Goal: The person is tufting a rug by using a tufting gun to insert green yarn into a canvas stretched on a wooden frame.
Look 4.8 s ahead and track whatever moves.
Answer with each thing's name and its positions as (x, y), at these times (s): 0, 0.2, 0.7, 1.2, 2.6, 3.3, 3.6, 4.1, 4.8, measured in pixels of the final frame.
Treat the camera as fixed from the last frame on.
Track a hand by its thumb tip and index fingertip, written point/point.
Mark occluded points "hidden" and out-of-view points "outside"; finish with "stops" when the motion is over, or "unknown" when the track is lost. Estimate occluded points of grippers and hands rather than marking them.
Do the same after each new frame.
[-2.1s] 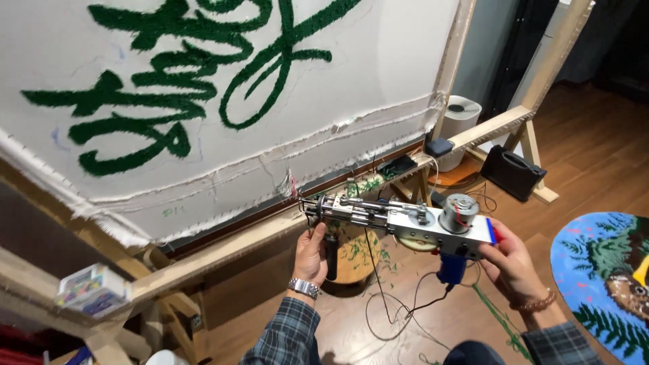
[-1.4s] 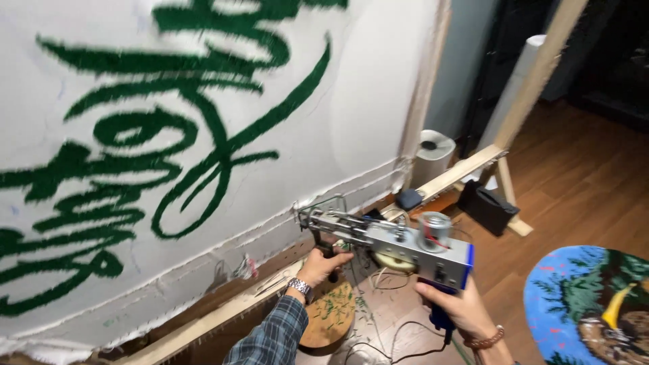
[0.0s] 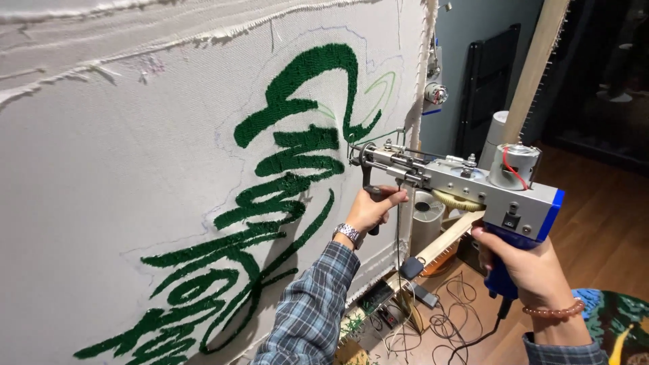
silver and blue tufting gun: (464, 190) (451, 194) (445, 178) (440, 175) (426, 172) (402, 177) (401, 176) (402, 167) (443, 169)
left hand: (404, 194)/(403, 194) (401, 196)/(399, 195) (397, 181)/(398, 187) (392, 186)/(389, 191) (383, 178)/(377, 180) (365, 175)/(356, 175) (364, 175)/(356, 174) (365, 166)/(359, 167) (397, 173)/(398, 178)
right hand: (474, 231)/(480, 236) (464, 232)/(469, 236) (459, 213)/(464, 212) (455, 206)/(459, 205) (437, 204)/(443, 207) (406, 202)/(411, 199) (406, 202)/(409, 198) (408, 197)/(412, 206) (457, 203)/(463, 210)

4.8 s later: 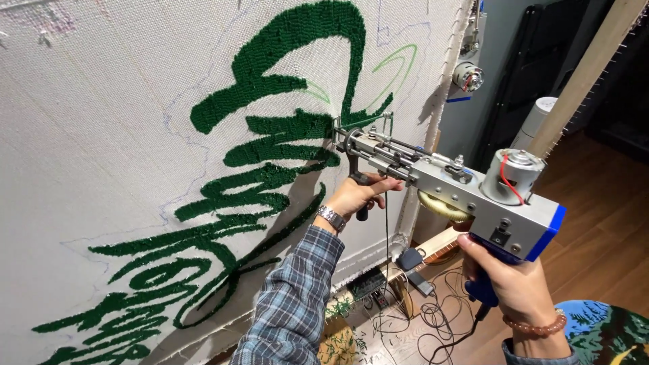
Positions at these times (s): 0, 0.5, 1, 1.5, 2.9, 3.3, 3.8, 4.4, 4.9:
silver and blue tufting gun: (451, 188) (468, 195) (485, 193) (474, 198) (438, 182) (409, 177) (404, 169) (433, 175) (480, 190)
left hand: (395, 181)/(397, 185) (403, 185)/(399, 181) (332, 138)/(342, 139) (371, 191)/(379, 172) (391, 182)/(389, 185) (372, 173)/(369, 175) (366, 166)/(362, 166) (384, 174)/(382, 176) (408, 185)/(407, 186)
right hand: (460, 237)/(466, 246) (478, 247)/(484, 250) (493, 245)/(505, 245) (486, 253)/(496, 253) (447, 230)/(454, 236) (414, 222)/(421, 231) (407, 212)/(410, 221) (441, 221)/(449, 227) (487, 240)/(498, 241)

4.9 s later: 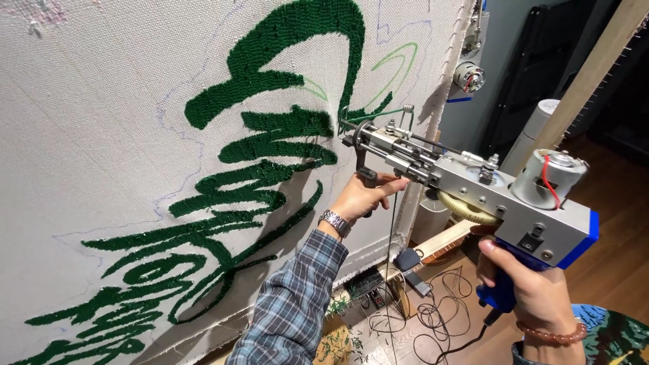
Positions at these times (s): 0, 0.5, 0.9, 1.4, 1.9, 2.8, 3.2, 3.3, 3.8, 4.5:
silver and blue tufting gun: (477, 190) (490, 186) (485, 190) (465, 192) (475, 192) (454, 192) (449, 189) (448, 189) (428, 179) (405, 177)
left hand: (405, 183)/(404, 184) (328, 130)/(337, 135) (348, 158)/(350, 159) (338, 151)/(348, 155) (334, 140)/(336, 140) (396, 195)/(396, 190) (392, 191)/(387, 190) (392, 191)/(387, 190) (384, 179)/(378, 181) (370, 170)/(366, 169)
right hand: (483, 241)/(493, 242) (495, 237)/(505, 237) (491, 239)/(501, 239) (475, 246)/(486, 250) (482, 244)/(490, 248) (463, 242)/(475, 245) (458, 238)/(468, 240) (457, 238)/(467, 240) (436, 227)/(441, 225) (407, 220)/(417, 203)

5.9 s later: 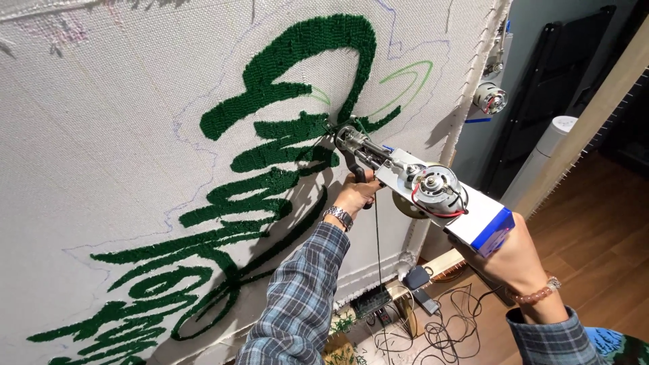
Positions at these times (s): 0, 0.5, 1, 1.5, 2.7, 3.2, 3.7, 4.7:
silver and blue tufting gun: (416, 182) (428, 186) (419, 189) (426, 183) (518, 211) (521, 212) (509, 213) (474, 205)
left hand: (389, 180)/(385, 177) (383, 183)/(386, 180) (381, 185)/(377, 181) (383, 173)/(383, 172) (418, 209)/(419, 195) (347, 151)/(348, 153) (370, 186)/(362, 183) (332, 149)/(335, 105)
right hand: (449, 243)/(458, 197) (444, 246)/(447, 224) (424, 248)/(430, 238) (429, 240)/(431, 229) (529, 274)/(537, 276) (531, 276)/(540, 266) (521, 273)/(531, 275) (487, 265)/(493, 264)

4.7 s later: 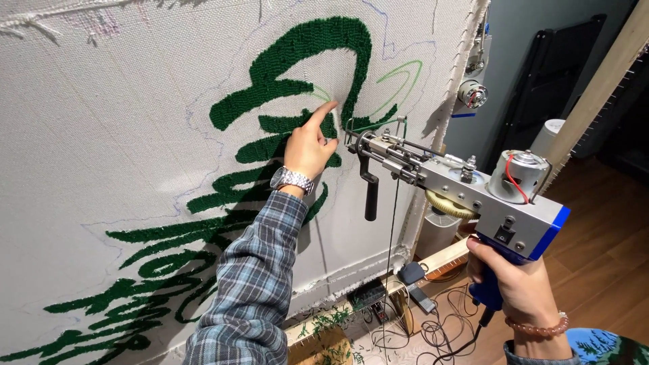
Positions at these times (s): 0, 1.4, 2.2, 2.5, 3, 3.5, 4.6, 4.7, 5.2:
silver and blue tufting gun: (458, 190) (427, 180) (407, 178) (406, 176) (411, 174) (414, 171) (448, 170) (460, 170) (489, 190)
left hand: (331, 141)/(334, 100) (326, 142)/(328, 109) (342, 171)/(339, 188) (341, 169)/(343, 181) (346, 166)/(350, 176) (349, 162)/(350, 177) (381, 171)/(375, 160) (392, 174)/(394, 170) (400, 205)/(410, 196)
right hand: (469, 243)/(474, 243) (433, 226)/(439, 229) (405, 222)/(410, 228) (403, 220)/(408, 230) (414, 221)/(419, 214) (418, 218)/(426, 207) (461, 222)/(469, 216) (473, 224)/(481, 231) (504, 243)/(513, 255)

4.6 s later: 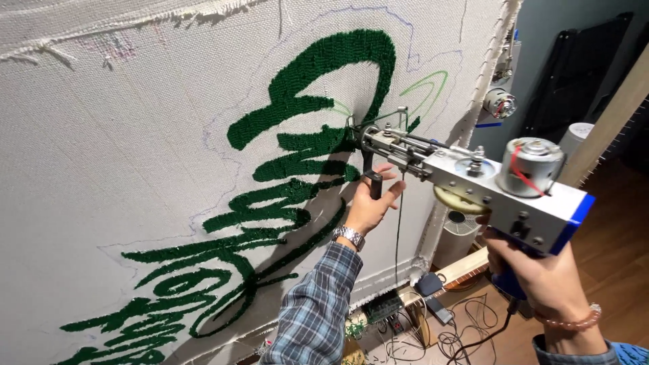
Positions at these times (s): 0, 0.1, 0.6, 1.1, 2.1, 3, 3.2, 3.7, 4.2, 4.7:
silver and blue tufting gun: (472, 184) (486, 185) (518, 206) (397, 227) (330, 257) (316, 261) (315, 263) (314, 265) (326, 262) (413, 246)
left hand: (398, 184)/(391, 171) (411, 187)/(412, 182) (419, 221)/(429, 210) (341, 249)/(351, 248) (292, 272)/(298, 277) (285, 278)/(286, 284) (284, 279)/(284, 285) (285, 282)/(286, 293) (294, 280)/(298, 284) (347, 268)/(357, 260)
right hand: (489, 242)/(497, 235) (502, 244)/(511, 253) (537, 266)/(548, 278) (496, 248)/(442, 234) (369, 162)/(371, 163) (360, 140)/(354, 124) (359, 147)/(353, 127) (363, 165)/(364, 141) (388, 210)/(368, 223) (452, 292)/(451, 275)

